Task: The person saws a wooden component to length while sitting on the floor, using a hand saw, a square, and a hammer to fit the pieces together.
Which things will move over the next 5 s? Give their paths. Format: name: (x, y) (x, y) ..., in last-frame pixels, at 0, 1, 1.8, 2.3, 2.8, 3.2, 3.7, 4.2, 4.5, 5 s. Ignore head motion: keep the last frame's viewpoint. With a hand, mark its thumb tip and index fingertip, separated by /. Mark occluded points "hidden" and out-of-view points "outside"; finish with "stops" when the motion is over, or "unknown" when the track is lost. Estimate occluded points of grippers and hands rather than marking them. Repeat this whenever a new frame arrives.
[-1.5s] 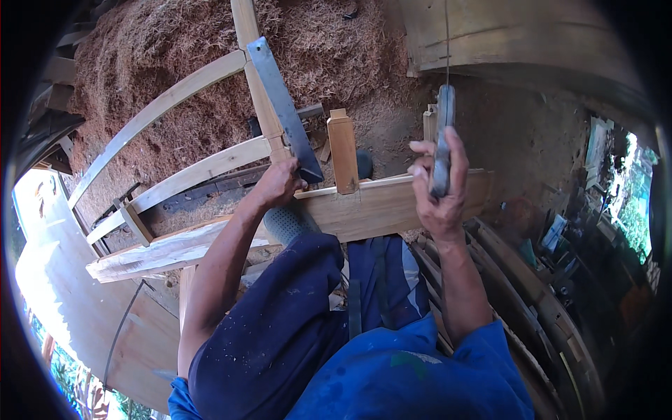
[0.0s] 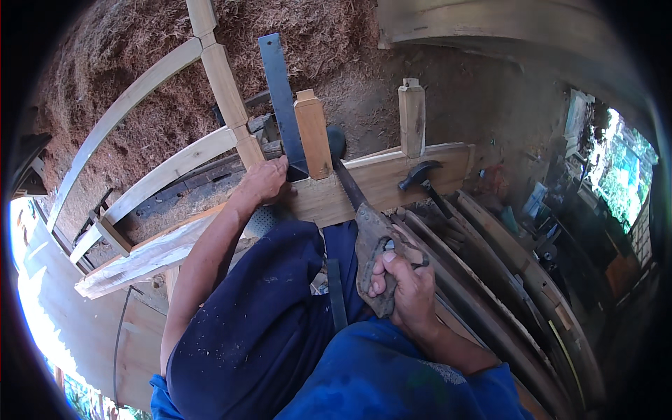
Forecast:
hand saw with wooden handle: (370, 226) (356, 208) (343, 192) (343, 189) (348, 197) (343, 188) (345, 199) (343, 197) (342, 196) (338, 188)
metal try square: (284, 107) (287, 110) (285, 111) (291, 112) stops
right hand: (389, 256)/(380, 249) (369, 225)/(363, 238) (354, 207)/(352, 217) (355, 211)/(350, 218) (355, 218)/(351, 226) (360, 207)/(355, 216) (360, 220)/(357, 231) (357, 210)/(354, 219) (357, 210)/(353, 218) (352, 206)/(349, 213)

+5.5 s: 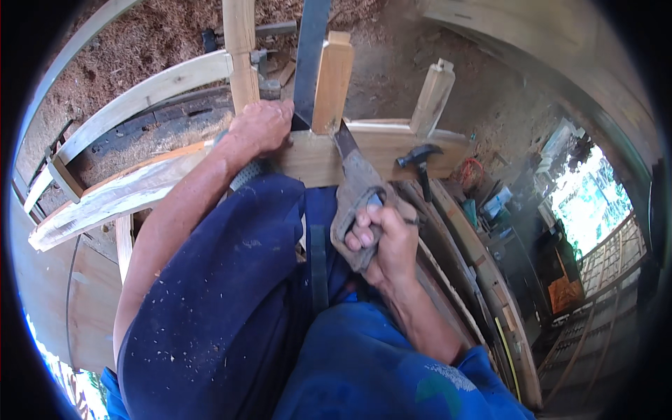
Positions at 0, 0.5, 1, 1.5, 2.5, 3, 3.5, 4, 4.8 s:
hand saw with wooden handle: (356, 173) (346, 155) (356, 166) (358, 166) (332, 190) (315, 185) (327, 188) (357, 170) (388, 216)
metal try square: (309, 61) (309, 54) (314, 60) (311, 58) (256, 49) (229, 47) (238, 51) (277, 55) (298, 51)
left hand: (279, 119)/(277, 114) (283, 121)/(279, 114) (282, 122)/(280, 115) (281, 119)/(278, 112) (269, 144)/(264, 117) (262, 146)/(252, 122) (271, 145)/(258, 121) (280, 142)/(266, 122) (286, 136)/(274, 117)
right hand: (367, 194)/(362, 200) (358, 184)/(355, 189) (369, 190)/(368, 190) (376, 191)/(375, 190) (347, 231)/(341, 223) (333, 241)/(355, 193) (351, 230)/(351, 194) (369, 203)/(368, 208) (421, 281)/(411, 286)

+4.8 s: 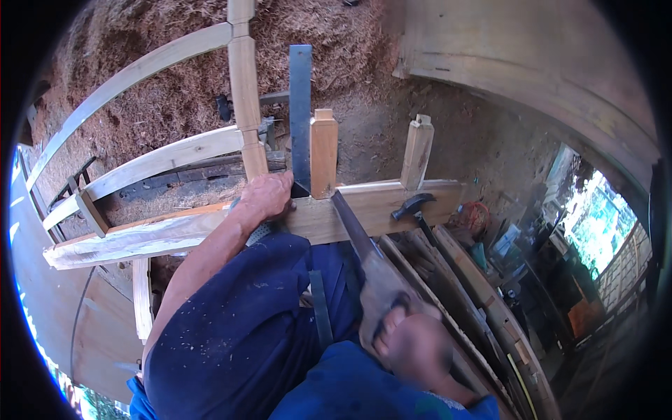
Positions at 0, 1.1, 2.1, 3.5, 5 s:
hand saw with wooden handle: (375, 268) (204, 163) (198, 168) stops
metal try square: (300, 121) (217, 97) (166, 152) (165, 163) (165, 163)
claw hammer: (420, 216) hidden (420, 199) (351, 79) (394, 209)
left hand: (292, 200)/(282, 183) (253, 187)/(246, 171) (229, 159)/(211, 147) (336, 166)/(322, 156) (316, 202)/(299, 166)
right hand: (402, 320)/(394, 325) (190, 230)/(158, 213) (417, 207)/(445, 188) (359, 70)/(361, 62) (352, 219)/(352, 199)

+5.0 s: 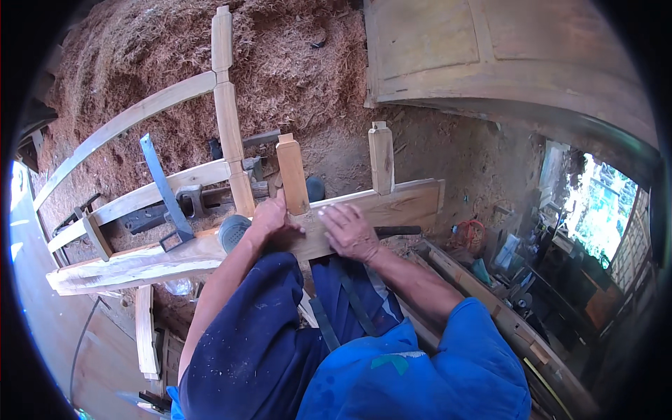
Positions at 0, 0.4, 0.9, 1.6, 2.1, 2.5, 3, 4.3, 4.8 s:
claw hammer: (386, 231) (386, 231) (386, 231) (365, 222) (365, 223) (365, 223) (368, 218) (372, 210) (373, 206)
left hand: (297, 226)/(279, 196) (286, 223)/(273, 201) (219, 223)/(218, 221) (220, 218)/(221, 220) (217, 219)/(217, 221) (216, 219)/(217, 222) (217, 217)/(218, 219) (221, 212)/(222, 217) (223, 209)/(224, 218)
right hand: (329, 236)/(326, 216) (326, 282)/(308, 269) (372, 223)/(370, 203) (368, 227)/(372, 207) (377, 235)/(377, 216) (371, 230)/(371, 217) (372, 230)/(375, 215) (379, 226)/(379, 209) (380, 223)/(381, 205)

